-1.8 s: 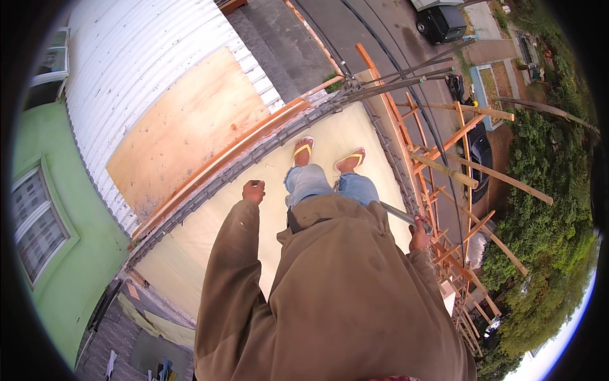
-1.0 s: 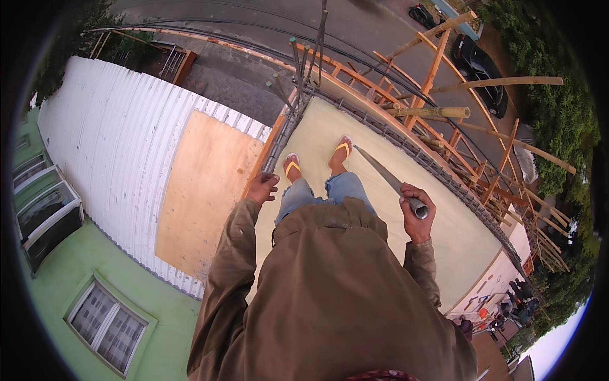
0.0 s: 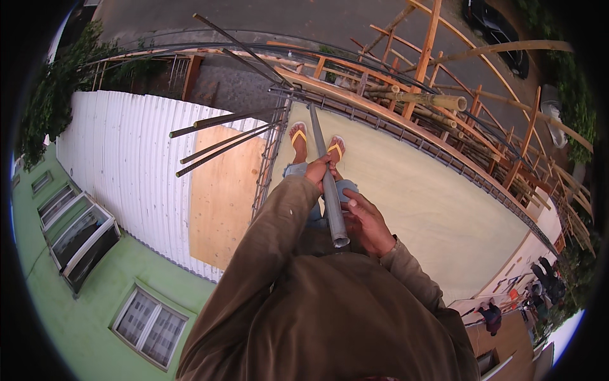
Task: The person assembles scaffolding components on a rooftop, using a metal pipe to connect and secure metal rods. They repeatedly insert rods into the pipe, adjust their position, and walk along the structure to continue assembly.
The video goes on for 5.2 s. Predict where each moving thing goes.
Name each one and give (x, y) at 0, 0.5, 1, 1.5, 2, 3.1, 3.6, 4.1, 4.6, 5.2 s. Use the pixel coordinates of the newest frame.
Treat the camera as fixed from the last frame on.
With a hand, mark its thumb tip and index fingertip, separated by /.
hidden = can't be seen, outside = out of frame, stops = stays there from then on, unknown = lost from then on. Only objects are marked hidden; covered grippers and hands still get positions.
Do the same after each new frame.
gray metal pipe bending tool: (325, 171) (317, 148) (309, 134) (301, 132) (290, 133) (344, 169) (406, 238) (421, 269) (422, 268) (408, 249)
left hand: (330, 153)/(330, 159) (325, 144)/(327, 152) (329, 149)/(332, 155) (325, 145)/(329, 153) (309, 134)/(311, 138) (252, 176)/(248, 174) (270, 150)/(270, 152) (322, 125)/(316, 124) (313, 137)/(294, 137) (335, 137)/(317, 121)
right hand: (349, 206)/(341, 195) (317, 196)/(319, 185) (319, 195)/(324, 173) (324, 197)/(329, 171) (300, 178)/(304, 166) (366, 236)/(374, 218) (404, 269)/(408, 255) (406, 282)/(409, 272) (402, 270)/(404, 263) (377, 246)/(375, 246)

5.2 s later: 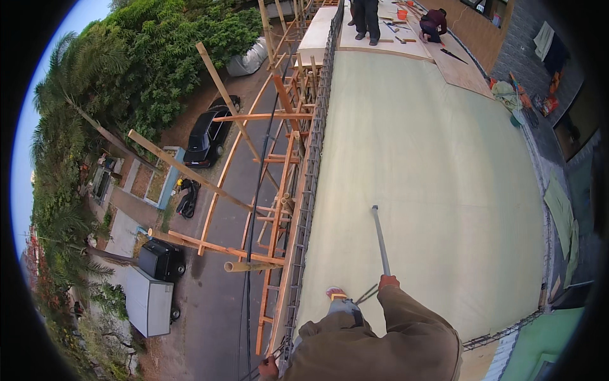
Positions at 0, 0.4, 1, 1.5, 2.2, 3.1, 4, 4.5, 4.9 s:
gray metal pipe bending tool: (382, 243) (374, 252) (378, 260) (376, 217) stops
left hand: (272, 355)/(269, 360) (275, 364)/(271, 363) (280, 350)/(277, 349) (298, 368)/(294, 366) (303, 308)/(299, 314) (306, 232)/(303, 237) (334, 79)/(332, 83) (331, 65)/(330, 68) (326, 50)/(324, 53)
right hand: (382, 281)/(385, 280) (372, 301)/(377, 304) (373, 319)/(376, 319) (371, 321)/(374, 317) (374, 288)/(380, 292) (376, 54)/(372, 42) (403, 109)/(407, 113) (387, 41)/(388, 43) (378, 59)/(380, 62)

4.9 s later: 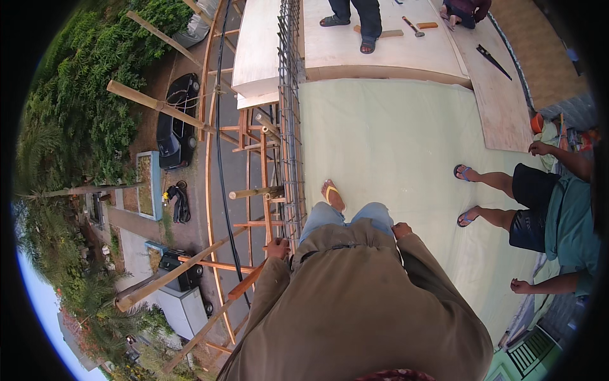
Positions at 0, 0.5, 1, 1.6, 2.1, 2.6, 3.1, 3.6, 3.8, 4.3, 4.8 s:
long steel rebar cage: (294, 195) (294, 195) (294, 195) (294, 195) (294, 195) (290, 135) (296, 136) (294, 136) (297, 139) (299, 142) (305, 148)
left hand: (286, 238)/(285, 241) (244, 200)/(245, 205) (271, 188)/(272, 193) (304, 178)/(308, 183) (293, 158)/(305, 160) (289, 170)/(293, 166) (291, 177)/(302, 169) (286, 171)/(291, 169) (289, 175)/(294, 175) (282, 181)/(294, 177) (289, 193)/(308, 194)
right hand: (390, 227)/(394, 224) (378, 161)/(382, 160) (357, 97)/(359, 97) (337, 97)/(338, 96) (295, 124)/(290, 124) (285, 135)/(292, 131) (291, 134)/(293, 136) (291, 136)/(292, 137) (294, 137)/(295, 139) (285, 142)/(286, 145) (280, 140)/(278, 143)

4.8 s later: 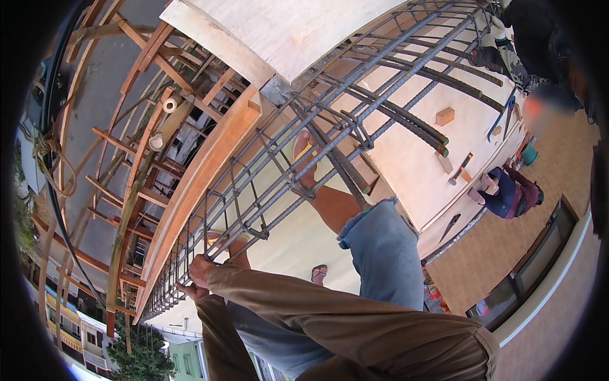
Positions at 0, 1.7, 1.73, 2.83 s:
long steel rebar cage: (214, 229) (217, 231) (218, 229) (194, 253)
left hand: (173, 282)/(192, 271) (173, 280)/(185, 274) (172, 279)/(184, 273) (184, 273)/(199, 273)
right hand: (190, 278)/(184, 268) (396, 139)/(406, 112) (397, 138)/(405, 112) (206, 303)/(196, 290)

